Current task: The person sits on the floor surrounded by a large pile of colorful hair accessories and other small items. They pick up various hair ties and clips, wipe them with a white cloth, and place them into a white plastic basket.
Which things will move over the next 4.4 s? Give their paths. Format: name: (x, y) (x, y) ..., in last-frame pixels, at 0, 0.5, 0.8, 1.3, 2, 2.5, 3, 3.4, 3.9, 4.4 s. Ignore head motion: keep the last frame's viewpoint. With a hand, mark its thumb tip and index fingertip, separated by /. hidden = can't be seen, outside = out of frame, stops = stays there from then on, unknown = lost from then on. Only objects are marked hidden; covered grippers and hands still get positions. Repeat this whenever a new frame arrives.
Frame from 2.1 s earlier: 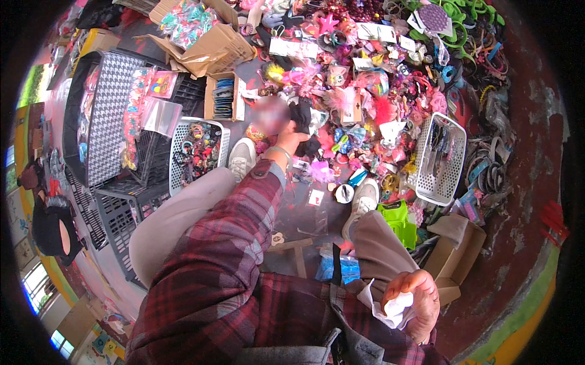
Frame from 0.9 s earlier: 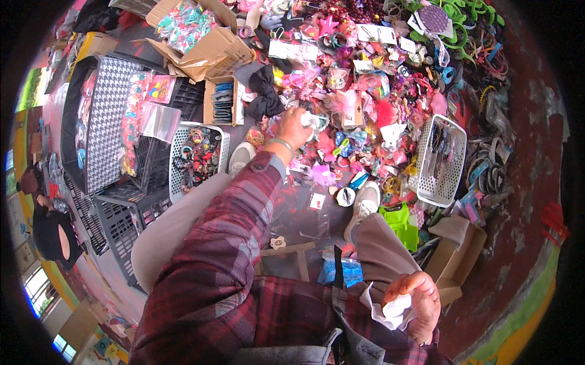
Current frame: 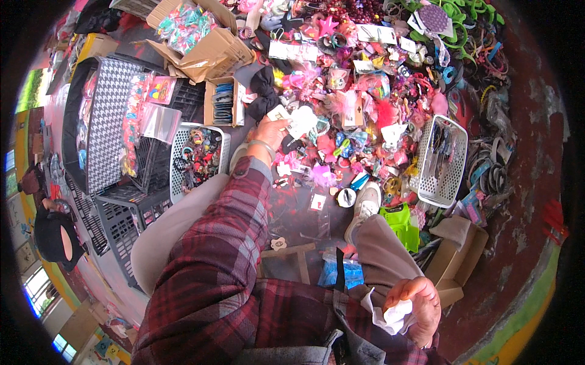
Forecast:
white cloth: (390, 313) (389, 313) (390, 313) (390, 313) (391, 322) stops
white barcode accessory card: (301, 121) (332, 165) stops
small white accessory card: (278, 114) (327, 150) (322, 137) stops
plain white backing card: hidden (297, 125) (300, 120) (287, 114) (313, 142) hidden hidden hidden hidden hidden
pink flower hair accessory: hidden hidden hidden hidden hidden (293, 163) (293, 163) (290, 161) (336, 161) (339, 152)
left hand: (289, 120)/(287, 109) (329, 157)/(330, 145) (303, 131)/(299, 119) (283, 121)/(287, 115) (302, 147)/(309, 137) (275, 233)/(277, 232) (280, 167)/(276, 163) (291, 164)/(283, 163) (337, 169)/(338, 158) (339, 137)/(347, 138)
right hand: (426, 293)/(404, 296) (423, 293)/(404, 296) (423, 293)/(405, 295) (425, 293)/(404, 295) (423, 303)/(407, 305) (429, 310)/(412, 309) (426, 306)/(411, 309) stops

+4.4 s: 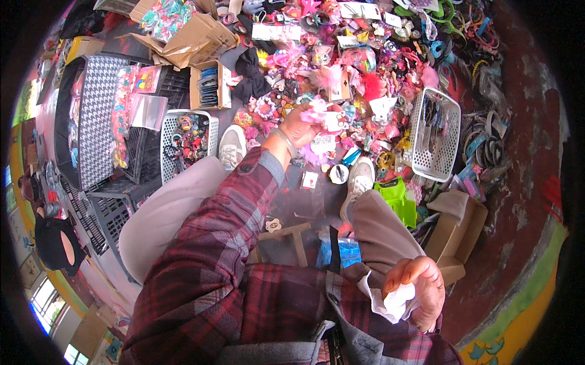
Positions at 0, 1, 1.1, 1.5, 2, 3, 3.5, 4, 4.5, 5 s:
pink flower hair accessory: (320, 115) (321, 112) (322, 111) (310, 112) (323, 127) hidden hidden hidden hidden hidden
orange and black hair clip: hidden hidden hidden hidden hidden hidden hidden (283, 104) (324, 151) (335, 159)
left hand: (324, 109)/(333, 110) (318, 100)/(332, 100) (312, 98)/(328, 99) (294, 95)/(310, 97) (324, 118)/(325, 106) (272, 128)/(268, 121) (275, 121)/(278, 111) (296, 122)/(288, 103) (335, 161)/(328, 142) (292, 119)/(285, 106)

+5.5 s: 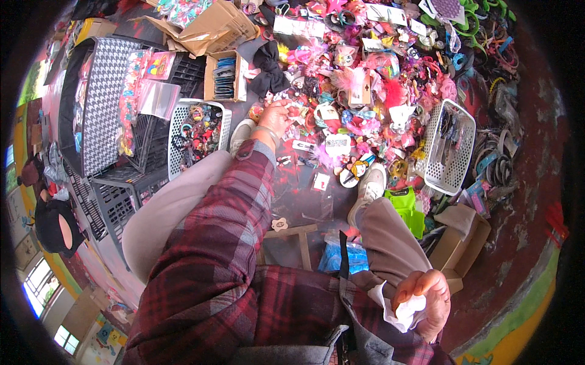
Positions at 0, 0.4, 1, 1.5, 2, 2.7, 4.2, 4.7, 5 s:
small white accessory card: (328, 112) (328, 112) (328, 112) (328, 112) (328, 112) (328, 112) (328, 112) (320, 117) (317, 118)
pink and white frilly scrunchie: (282, 104) (282, 102) (272, 89) (277, 95) (256, 79) hidden hidden hidden hidden
left hand: (288, 112)/(291, 102) (287, 110)/(292, 101) (275, 85)/(274, 84) (266, 77)/(272, 74) (266, 79)/(259, 67) (276, 103)/(273, 103) (292, 83)/(295, 78) (300, 109)/(308, 101) (282, 113)/(284, 112)

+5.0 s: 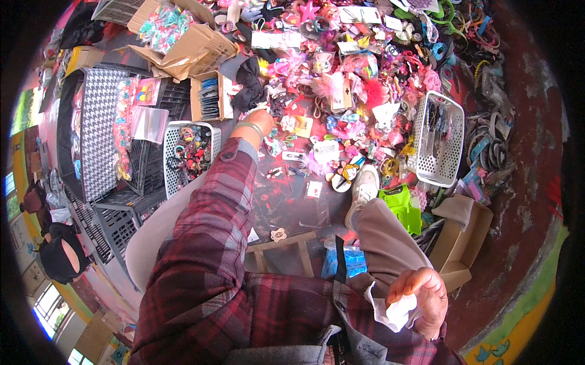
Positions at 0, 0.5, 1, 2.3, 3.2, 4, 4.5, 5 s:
white cloth: (392, 309) (392, 309) (393, 304) (394, 303) (394, 296) (394, 312) (394, 306) (394, 302)
bunch of beige and brown hair ties: hidden hidden hidden (295, 94) (298, 91) (289, 112) (289, 100) (295, 99)
left hand: (269, 125)/(271, 124) (277, 102)/(280, 101) (287, 113)/(286, 105) (293, 96)/(291, 91) (307, 96)/(302, 92) (288, 105)/(287, 102) (285, 93)/(287, 88) (314, 105)/(307, 96)

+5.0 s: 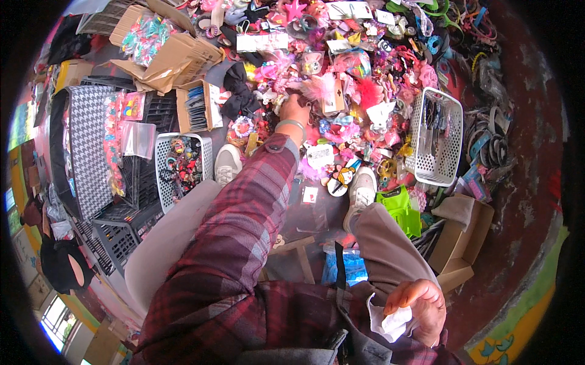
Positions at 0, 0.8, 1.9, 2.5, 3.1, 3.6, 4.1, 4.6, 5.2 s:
white cloth: (389, 320) (391, 320) (442, 310) (323, 250) (330, 280) (348, 221) (359, 238) (346, 222) (417, 159)
bunch of beige and brown hair ties: (285, 103) (273, 99) (247, 273) (336, 240) (346, 278) (348, 190) (342, 192) (345, 204) hidden
left hand: (305, 108)/(297, 98) (271, 104)/(271, 89) (208, 259)/(212, 239) (331, 239)/(367, 208) (342, 290)/(416, 253) (218, 229)/(202, 114) (228, 158)/(323, 91) (226, 154)/(242, 56) (406, 220)/(415, 150)
right hand: (421, 298)/(407, 305) (410, 312)/(411, 278) (502, 315)/(503, 270) (386, 207)/(320, 164) (420, 211)/(328, 249) (441, 177)/(383, 131) (449, 183)/(396, 134) (470, 183)/(417, 147) (409, 152)/(364, 120)

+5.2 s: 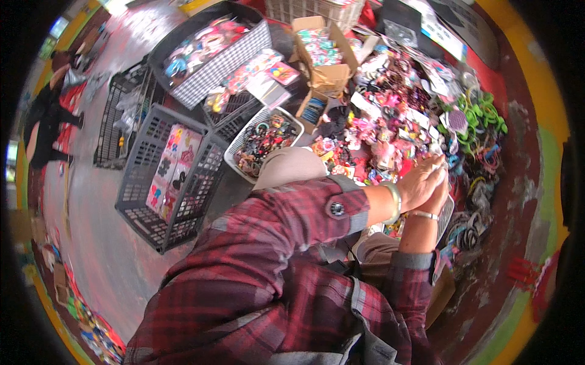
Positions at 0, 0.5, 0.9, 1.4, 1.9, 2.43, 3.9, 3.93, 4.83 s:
white cloth: (442, 162) (443, 152) (448, 157) (440, 143) (430, 150) (427, 152) (436, 158) (437, 157) (432, 163)
bunch of beige and brown hair ties: hidden hidden hidden hidden hidden hidden (415, 147) (416, 145) (414, 122)
left hand: (440, 170)/(443, 159) (440, 158)/(445, 163) (441, 163)/(447, 166) (432, 153)/(440, 164) (424, 149)/(433, 156) (418, 138)/(426, 146) (419, 131)/(424, 134) (419, 129)/(424, 132) (407, 104)/(413, 110)
right hand: (439, 164)/(427, 150) (452, 159)/(437, 148) (455, 163)/(446, 152) (440, 154)/(443, 144) (435, 158)/(424, 146) (429, 160)/(422, 148) (455, 166)/(440, 147) (459, 168)/(445, 147) (458, 175)/(448, 162)

